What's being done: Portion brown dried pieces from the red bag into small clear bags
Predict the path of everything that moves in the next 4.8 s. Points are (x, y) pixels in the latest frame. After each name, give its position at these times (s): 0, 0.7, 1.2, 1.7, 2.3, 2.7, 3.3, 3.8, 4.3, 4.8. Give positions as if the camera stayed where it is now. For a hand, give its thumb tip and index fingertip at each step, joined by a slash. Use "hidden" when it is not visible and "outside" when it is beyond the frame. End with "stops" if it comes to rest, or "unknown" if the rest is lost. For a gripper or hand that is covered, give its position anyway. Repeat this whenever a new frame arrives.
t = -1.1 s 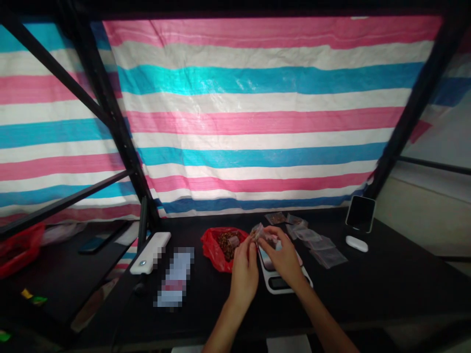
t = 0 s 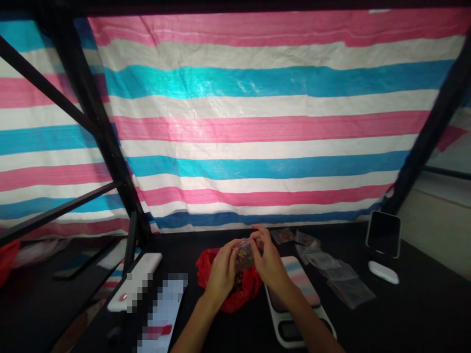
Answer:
small clear zip bag: (245, 254) (244, 255) (241, 258) (254, 244) (273, 245) stops
small clear zip bag: hidden hidden hidden hidden (305, 253) (261, 238) (208, 247) (207, 262) (207, 254) (207, 246)
red plastic bag of dried pieces: (234, 280) (234, 280) (234, 280) (234, 280) (234, 280) (234, 280) (234, 280) (225, 279) (227, 272) (222, 276)
left hand: (236, 248)/(242, 242) (239, 246)/(242, 246) (239, 250)/(243, 252) (235, 250)/(241, 241) (231, 248)/(235, 256) (241, 257)/(239, 237) (218, 237)/(216, 244) (219, 258)/(210, 262) unknown
right hand: (253, 240)/(251, 226) (247, 244)/(245, 233) (244, 249)/(240, 237) (259, 236)/(258, 229) (307, 252)/(296, 240) (268, 234)/(267, 228) (239, 272)/(227, 266) (249, 277)/(229, 271) (241, 279)/(225, 266) (237, 273)/(226, 258)

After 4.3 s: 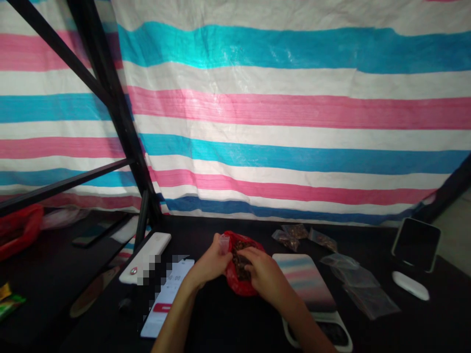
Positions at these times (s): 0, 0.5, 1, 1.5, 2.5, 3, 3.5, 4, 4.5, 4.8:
small clear zip bag: (216, 241) (217, 233) (235, 242) (239, 247) (223, 234) (224, 238) (217, 236) (218, 238) (217, 246) (221, 245)
small clear scoop cup: (242, 258) (247, 259) (246, 244) (246, 245) (254, 243) (254, 253) (250, 244) (249, 255) stops
right hand: (250, 270)/(233, 255) (245, 263)/(235, 247) (251, 250)/(245, 235) (257, 251)/(240, 237) (260, 248)/(247, 234) (259, 257)/(248, 246) (260, 252)/(247, 241) (261, 264)/(241, 252) (252, 258)/(242, 252) (250, 260)/(243, 252)

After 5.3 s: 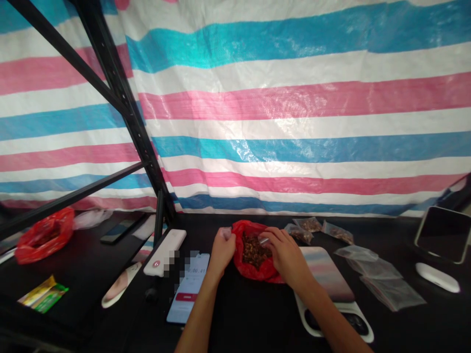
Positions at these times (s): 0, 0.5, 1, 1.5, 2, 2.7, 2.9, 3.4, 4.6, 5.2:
small clear zip bag: (227, 234) (242, 240) (238, 237) (245, 238) (251, 247) (235, 243) (238, 242) (220, 235) (231, 237) (234, 239)
red plastic bag of dried pieces: (255, 253) (259, 254) (260, 255) (259, 258) (259, 258) (259, 255) (260, 255) (251, 241) (256, 252) (256, 256)
small clear scoop cup: (263, 239) (266, 249) (260, 257) (259, 233) (256, 242) (269, 240) (266, 240) (266, 234) (266, 246) (260, 252)
left hand: (233, 235)/(233, 236) (249, 244)/(249, 240) (249, 238)/(248, 237) (249, 238)/(249, 238) (261, 247)/(261, 242) (245, 243)/(237, 241) (246, 248)/(243, 242) (231, 229)/(226, 231) (241, 243)/(240, 229) (245, 244)/(245, 235)
right hand: (271, 244)/(259, 238) (272, 252)/(260, 242) (262, 255)/(254, 247) (266, 239)/(259, 227) (270, 249)/(250, 239) (275, 244)/(264, 233) (272, 243)/(262, 234) (270, 239)/(263, 228) (272, 250)/(264, 243) (262, 253)/(258, 246)

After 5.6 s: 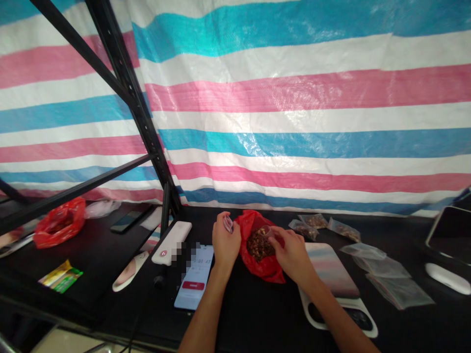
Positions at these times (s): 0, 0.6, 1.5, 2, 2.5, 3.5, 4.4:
small clear zip bag: (228, 226) (255, 239) (243, 233) (239, 232) (244, 236) (251, 238) (241, 236)
red plastic bag of dried pieces: (260, 246) (260, 246) (260, 246) (264, 250) (264, 257) (267, 259) (266, 261)
small clear scoop cup: (272, 238) (261, 237) (271, 241) (274, 238) (273, 245) (263, 230) (267, 244)
left hand: (235, 224)/(231, 215) (261, 241)/(262, 236) (249, 229)/(244, 230) (246, 238)/(243, 233) (248, 240)/(247, 238) (254, 237)/(255, 236) (247, 235)/(244, 240)
right hand: (272, 238)/(267, 230) (270, 239)/(258, 231) (276, 242)/(266, 234) (279, 244)/(269, 236) (280, 247)/(270, 239) (270, 235)/(263, 223) (275, 247)/(265, 237)

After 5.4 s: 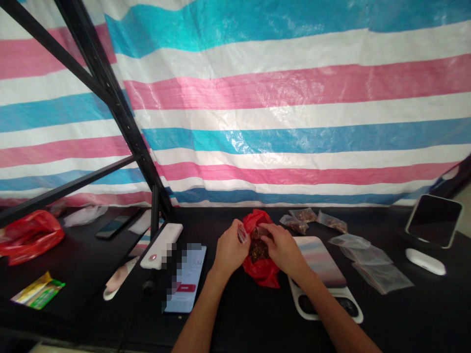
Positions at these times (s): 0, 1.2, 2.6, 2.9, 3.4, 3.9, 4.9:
small clear zip bag: (241, 234) (235, 230) (310, 257) (312, 260) (312, 260) (311, 257) (310, 257)
left hand: (247, 234)/(244, 233) (240, 229)/(237, 224) (237, 234)/(240, 226) (255, 236)/(258, 230) (242, 230)/(237, 231) (234, 223)/(234, 230) (232, 223)/(233, 231)
right hand: (266, 237)/(257, 227) (261, 234)/(254, 225) (295, 237)/(291, 243) (310, 214)/(302, 214) (306, 219)/(300, 217) (310, 268)/(293, 232) (313, 273)/(300, 250)

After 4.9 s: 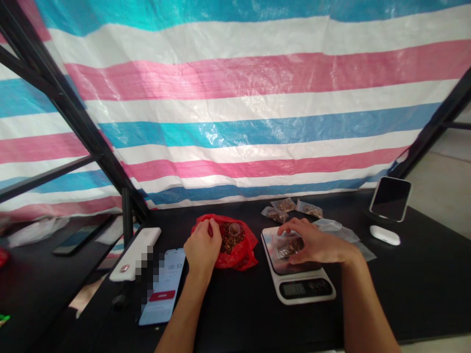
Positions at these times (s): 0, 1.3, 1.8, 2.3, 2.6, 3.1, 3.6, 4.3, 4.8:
small clear zip bag: (288, 246) (244, 232) (280, 235) (283, 239) (283, 239) (283, 239) (282, 238) (247, 226) (241, 228)
left hand: (211, 221)/(213, 229) (208, 221)/(212, 228) (208, 221)/(212, 229) (259, 250)/(264, 239) (260, 248)/(262, 246) (241, 230)/(244, 228) (225, 229)/(232, 227) (241, 229)/(244, 224) (234, 227)/(237, 219)
right hand: (292, 261)/(279, 240) (242, 234)/(236, 225) (277, 244)/(269, 230) (290, 206)/(287, 200) (295, 203)/(292, 197) (293, 204)/(289, 200) (277, 224)/(273, 217) (249, 226)/(249, 225) (246, 221)/(245, 223)

